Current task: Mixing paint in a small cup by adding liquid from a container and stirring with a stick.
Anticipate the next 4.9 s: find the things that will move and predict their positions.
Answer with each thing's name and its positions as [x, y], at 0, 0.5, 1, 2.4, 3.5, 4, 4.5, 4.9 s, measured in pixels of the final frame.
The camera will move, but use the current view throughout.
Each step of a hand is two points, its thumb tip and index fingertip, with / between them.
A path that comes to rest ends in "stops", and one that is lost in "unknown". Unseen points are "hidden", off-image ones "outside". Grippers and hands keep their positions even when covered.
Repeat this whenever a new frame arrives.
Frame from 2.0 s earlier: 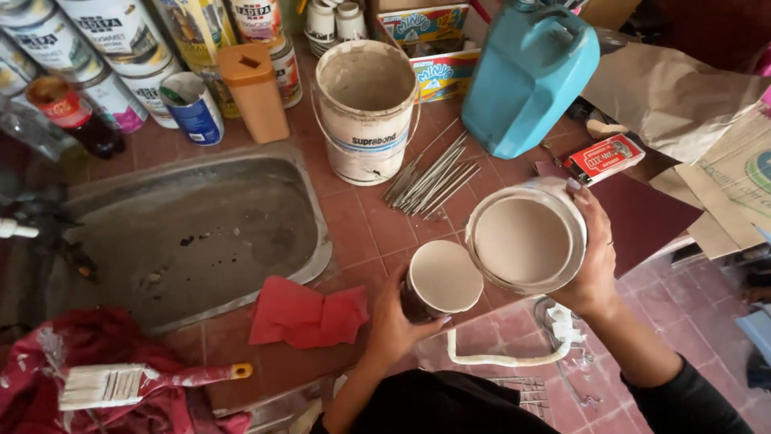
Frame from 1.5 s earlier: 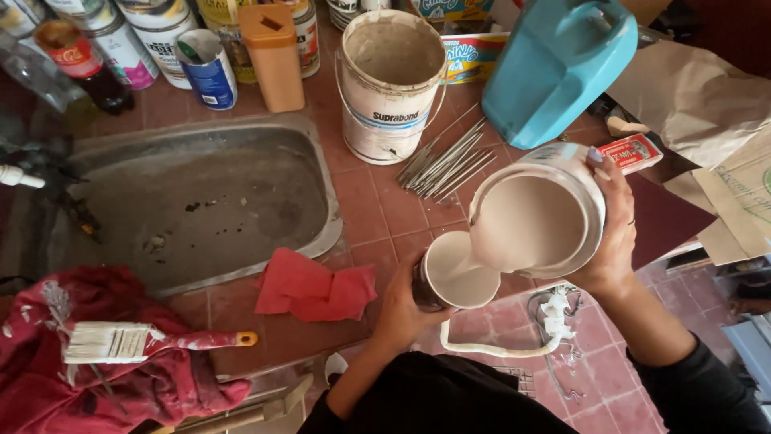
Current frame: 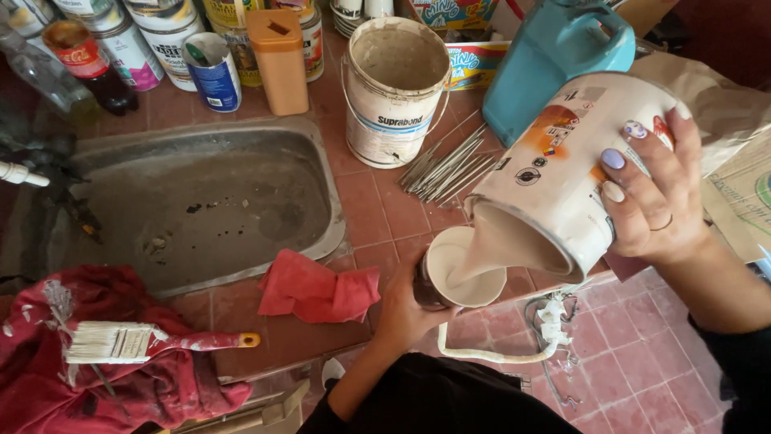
white paint can: [573, 176] [561, 175] [575, 171] [551, 172] [539, 176] [523, 175] [528, 192] [517, 211]
dark paper cup: [460, 271] [462, 268] [463, 263] [456, 260] [453, 257] [450, 257] [441, 251] [432, 249]
left hand: [459, 308]/[428, 249] [461, 304]/[430, 244] [460, 302]/[431, 241] [457, 298]/[425, 238] [455, 297]/[418, 238] [453, 296]/[417, 238] [448, 290]/[408, 236] [443, 287]/[395, 238]
right hand: [607, 189]/[614, 186] [592, 186]/[592, 186] [611, 191]/[616, 195] [556, 196]/[558, 200] [559, 201]/[556, 201] [558, 184]/[564, 167] [520, 221]/[582, 174] [479, 234]/[580, 195]

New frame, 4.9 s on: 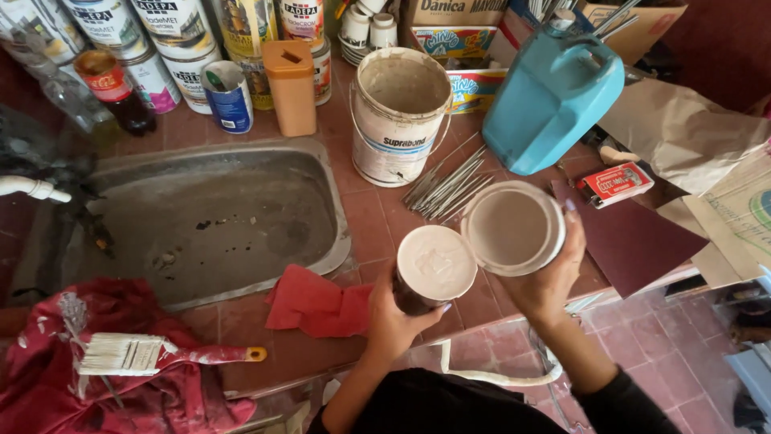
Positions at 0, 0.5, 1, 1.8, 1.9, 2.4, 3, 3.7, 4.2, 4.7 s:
white paint can: [514, 231] [490, 265] [473, 263] [473, 274] [473, 274] [465, 272] stops
dark paper cup: [434, 269] [421, 265] [408, 258] [438, 240] [441, 239] [447, 230] [442, 225] [442, 219] [446, 212] [444, 228]
left hand: [444, 306]/[398, 258] [432, 301]/[388, 251] [418, 294]/[373, 247] [410, 265]/[409, 215] [411, 264]/[413, 214] [413, 250]/[426, 199] [408, 247]/[435, 194] [407, 243]/[437, 187] [429, 256]/[421, 186] [421, 262]/[422, 200]
right hand: [479, 254]/[573, 216] [452, 297]/[493, 261] [437, 299]/[476, 260] [436, 303]/[481, 261] stops

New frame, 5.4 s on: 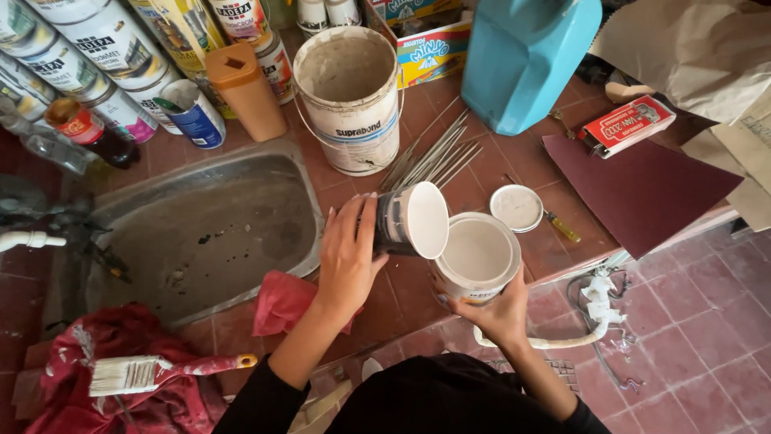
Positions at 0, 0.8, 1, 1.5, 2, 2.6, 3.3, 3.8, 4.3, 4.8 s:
white paint can: [476, 259] [483, 271] [491, 262] [490, 239] [471, 225] [370, 227] stops
dark paper cup: [410, 221] [411, 225] [409, 235] [362, 232] [306, 254] [228, 296] [219, 308] [231, 301] [244, 295] [248, 305]
small red cloth: [287, 304] [287, 304] [287, 304] [287, 304] [287, 304] [287, 304] [287, 304] [329, 306] [436, 247] [438, 274]
left hand: [382, 251]/[375, 196] [399, 265]/[374, 207] [395, 272]/[377, 216] [394, 273]/[344, 225] [348, 288]/[290, 251] [283, 330]/[215, 298] [274, 334]/[199, 306] [280, 322]/[215, 302] [295, 316]/[236, 295] [301, 324]/[233, 305]
right hand: [444, 297]/[499, 247] [466, 309]/[491, 257] [474, 300]/[494, 263] [464, 272]/[500, 228] [453, 255]/[486, 209] [365, 262]/[382, 215] [349, 292]/[361, 258] [376, 330]/[364, 316] [413, 253]/[419, 226] [439, 294]/[426, 267]

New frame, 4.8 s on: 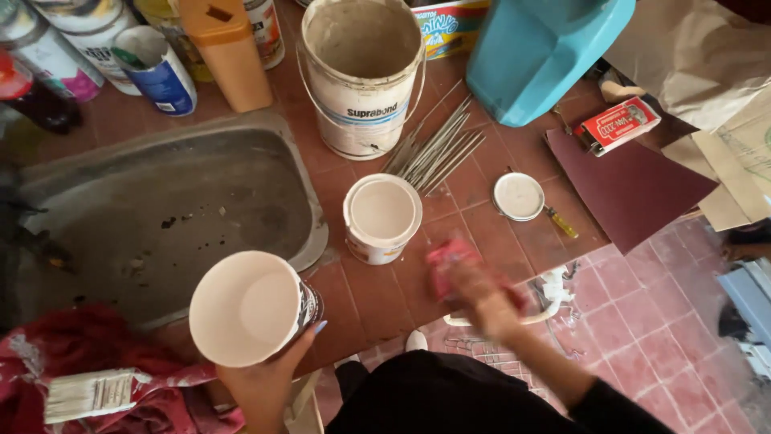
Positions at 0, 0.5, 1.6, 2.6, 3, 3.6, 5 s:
white paint can: [381, 218] [381, 218] [381, 218] [381, 218] [381, 218] [383, 218] [490, 246]
dark paper cup: [254, 309] [252, 348] outside [281, 311] [285, 308] stops
small red cloth: [461, 272] [465, 229] [305, 345] [390, 311] [428, 285] [431, 307] [367, 249]
left hand: [314, 327]/[234, 309] [315, 349]/[238, 348] outside [327, 327]/[252, 310] [330, 318]/[251, 309] [339, 351]/[288, 358] [407, 266]/[378, 236]
right hand: [450, 290]/[441, 263] [447, 255]/[444, 228] [294, 371]/[274, 345] [378, 323]/[369, 295] [409, 301]/[402, 274] [375, 257]/[402, 192] [487, 297]/[526, 202]

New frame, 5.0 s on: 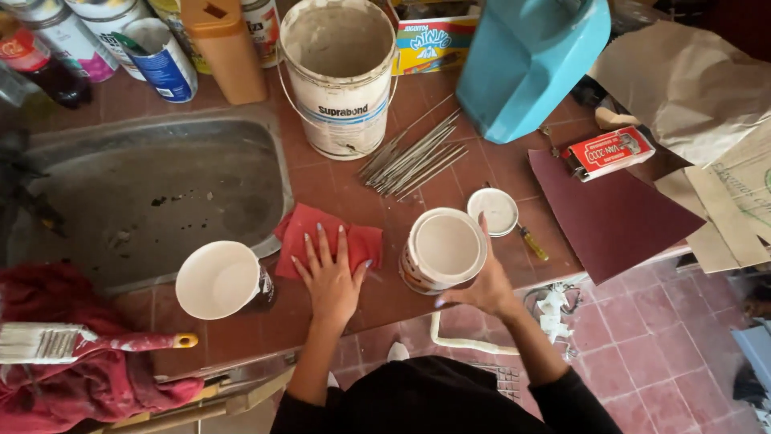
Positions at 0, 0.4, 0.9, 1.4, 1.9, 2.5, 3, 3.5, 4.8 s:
round paint can lid: [494, 211] [494, 211] [494, 211] [494, 211] [494, 211] [494, 211] [480, 173] [451, 245] [449, 237]
left hand: [367, 265]/[341, 231] [388, 298]/[353, 261] [376, 333]/[330, 302] [376, 348]/[331, 320] [378, 340]/[343, 311] [347, 369]/[306, 348] [356, 357]/[316, 330] [361, 353]/[323, 327] [445, 272]/[448, 265]
right hand: [436, 302]/[487, 212] [493, 256]/[544, 189] [508, 221]/[528, 177] [505, 226]/[502, 174] [521, 236]/[511, 235] [496, 202]/[497, 210] [508, 185]/[510, 190] [504, 267]/[490, 263] [468, 273]/[458, 239]

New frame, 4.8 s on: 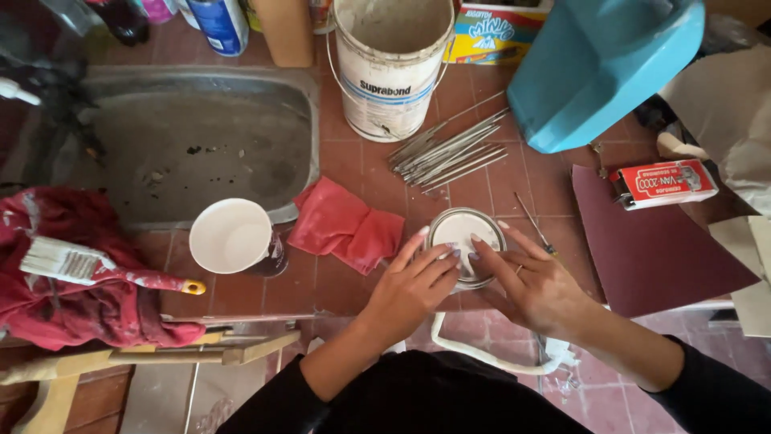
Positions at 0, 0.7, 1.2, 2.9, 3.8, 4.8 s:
white paint can: [464, 250] [464, 253] [458, 256] [523, 207] stops
round paint can lid: [465, 244] [464, 251] [470, 252] [527, 204] stops
teal plastic jug: [600, 70] [600, 70] [600, 70] [568, 286] [522, 292] [518, 290]
left hand: [454, 278]/[458, 271] [448, 278]/[458, 274] [457, 299]/[400, 237] [515, 316]/[523, 251] [509, 287]/[505, 190] [519, 293]/[526, 188]
right hand: [477, 284]/[474, 247] [494, 292]/[461, 226] [574, 209]/[634, 141] [607, 256]/[592, 233] [585, 287]/[594, 254] [589, 282]/[598, 250]

